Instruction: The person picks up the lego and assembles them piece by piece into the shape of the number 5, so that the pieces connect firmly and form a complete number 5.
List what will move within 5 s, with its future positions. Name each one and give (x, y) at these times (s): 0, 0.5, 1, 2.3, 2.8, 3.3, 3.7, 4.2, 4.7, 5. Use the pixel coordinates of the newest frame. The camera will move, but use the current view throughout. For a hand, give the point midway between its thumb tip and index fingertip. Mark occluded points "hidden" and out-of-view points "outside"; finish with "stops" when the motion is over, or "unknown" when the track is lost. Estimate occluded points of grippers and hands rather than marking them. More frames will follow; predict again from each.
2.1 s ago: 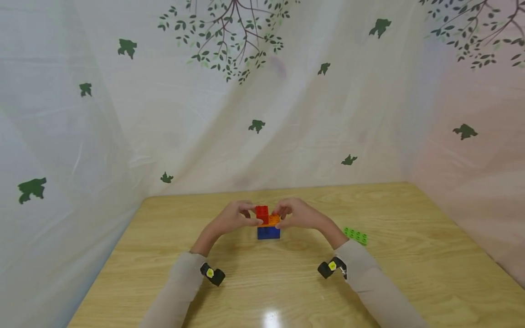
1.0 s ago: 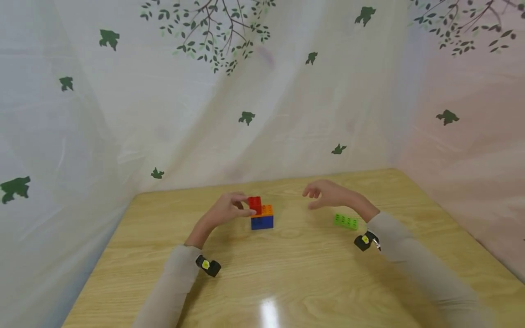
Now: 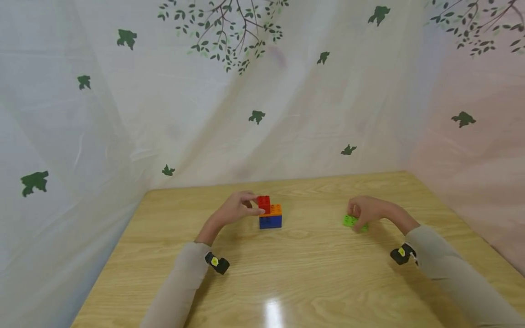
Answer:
light green flat lego plate: (354, 223) (349, 221) (322, 204) (269, 187) (270, 191) (269, 196) stops
right hand: (352, 224) (347, 223) (322, 206) (268, 188) (267, 193) (267, 197) stops

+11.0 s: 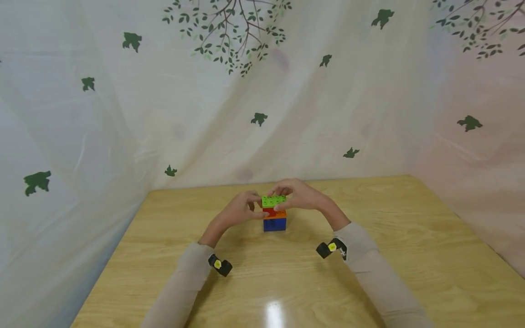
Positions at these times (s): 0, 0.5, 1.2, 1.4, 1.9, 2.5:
right hand: (272, 203) (273, 202) (286, 210) stops

